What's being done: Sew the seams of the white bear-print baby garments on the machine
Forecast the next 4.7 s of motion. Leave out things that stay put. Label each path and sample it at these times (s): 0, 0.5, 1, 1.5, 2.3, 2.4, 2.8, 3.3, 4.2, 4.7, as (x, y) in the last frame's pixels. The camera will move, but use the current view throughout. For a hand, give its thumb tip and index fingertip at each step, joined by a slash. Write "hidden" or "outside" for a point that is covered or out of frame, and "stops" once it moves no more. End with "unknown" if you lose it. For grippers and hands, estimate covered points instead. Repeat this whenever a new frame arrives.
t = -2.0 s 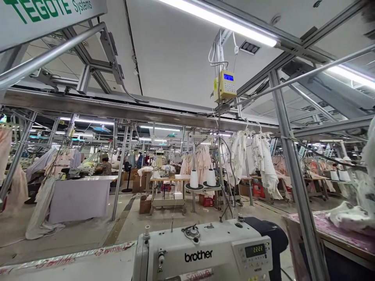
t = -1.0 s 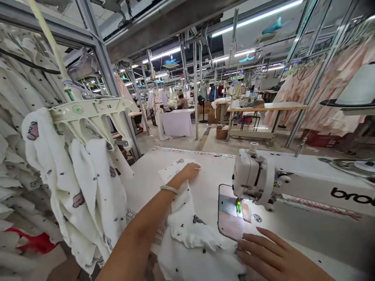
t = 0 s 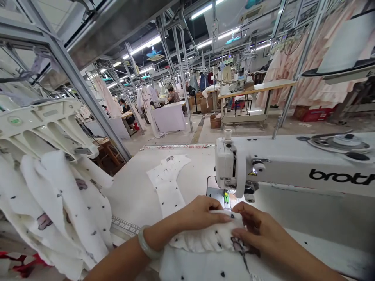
small white bear-print fabric piece: (208, 248) (209, 251) (205, 241) (204, 241) (207, 238) (207, 238) (208, 235) (206, 221) (197, 211) (176, 209)
long white bear-print fabric strip: (166, 181) (166, 181) (166, 181) (166, 181) (166, 181) (166, 181) (166, 181) (166, 181) (140, 252) (206, 261)
left hand: (235, 222)/(218, 221) (218, 214)/(224, 206) (214, 216)/(225, 208) (214, 214)/(225, 205) (218, 214)/(228, 211) (219, 215)/(228, 211) (215, 212)/(228, 214) (212, 202)/(224, 198) (170, 251)/(165, 254) (224, 241)/(222, 207)
right hand: (231, 227)/(231, 219) (235, 225)/(231, 222) (234, 217)/(225, 214) (235, 217)/(225, 213) (243, 214)/(229, 212) (243, 212)/(229, 210) (238, 220)/(229, 216) (238, 218)/(232, 210) (229, 261)/(213, 236) (233, 239)/(223, 224)

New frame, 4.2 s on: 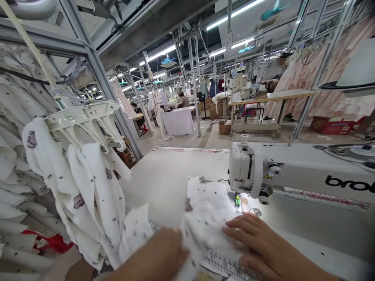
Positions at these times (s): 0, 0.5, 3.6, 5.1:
small white bear-print fabric piece: (210, 209) (189, 206) hidden hidden
long white bear-print fabric strip: (158, 238) (221, 252) hidden hidden
white bear-print baby garment: (101, 195) (101, 195) (168, 188) (183, 225)
left hand: (182, 244)/(177, 247) (237, 240)/(234, 209) (135, 110)/(144, 105) (215, 193)/(214, 195)
right hand: (241, 258)/(225, 234) (245, 240)/(235, 225) unknown

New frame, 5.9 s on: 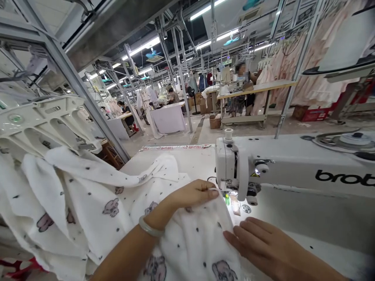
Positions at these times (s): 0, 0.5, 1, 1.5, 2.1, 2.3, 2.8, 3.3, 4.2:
white bear-print baby garment: (167, 215) (167, 209) (166, 208) (165, 207) (167, 208) (166, 209) (166, 208) (166, 207) (166, 211)
left hand: (222, 195)/(215, 203) (227, 214)/(220, 207) (218, 209)/(219, 209) (220, 207)/(218, 206) (219, 206)/(218, 206) (220, 208)/(216, 206) (220, 202)/(221, 203) (220, 198)/(219, 198) (222, 215)/(232, 209)
right hand: (244, 244)/(225, 235) (235, 244)/(228, 249) (241, 234)/(228, 231) (240, 230)/(223, 219) (241, 231)/(220, 213) (240, 228)/(221, 215) (240, 223)/(228, 214) (238, 220)/(223, 209) (243, 224)/(239, 229)

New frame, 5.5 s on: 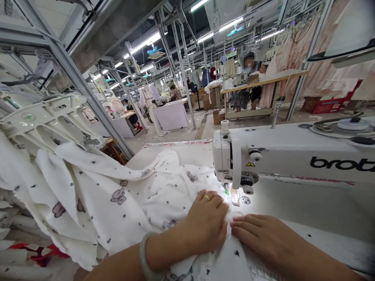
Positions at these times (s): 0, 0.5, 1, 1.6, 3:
left hand: (224, 222)/(230, 213) (208, 199)/(217, 199) (213, 205)/(220, 204) (223, 211)/(231, 214) (214, 207)/(229, 205)
right hand: (244, 233)/(232, 237) (246, 232)/(235, 234) (234, 218)/(229, 213) (240, 221)/(238, 224) (240, 216)/(232, 211)

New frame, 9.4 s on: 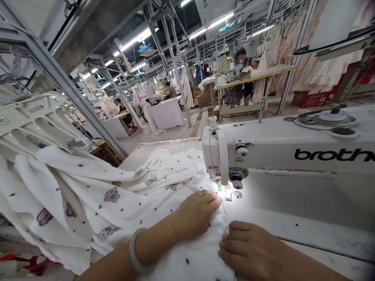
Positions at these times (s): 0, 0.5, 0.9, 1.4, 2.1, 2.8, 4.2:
white bear-print baby garment: (158, 200) (159, 200) (159, 199) (160, 197) (161, 195) (160, 190) (161, 186)
left hand: (208, 210)/(221, 203) (210, 207)/(215, 202) (212, 199)/(218, 191) (212, 197)/(220, 193) (214, 201)/(207, 210) (217, 209)/(218, 207) (216, 198)/(219, 197)
right hand: (225, 254)/(225, 266) (229, 236)/(219, 242) (227, 218)/(219, 224) (225, 207)/(220, 214) (229, 204)/(225, 211) (233, 219)/(235, 232) (231, 204)/(226, 199)

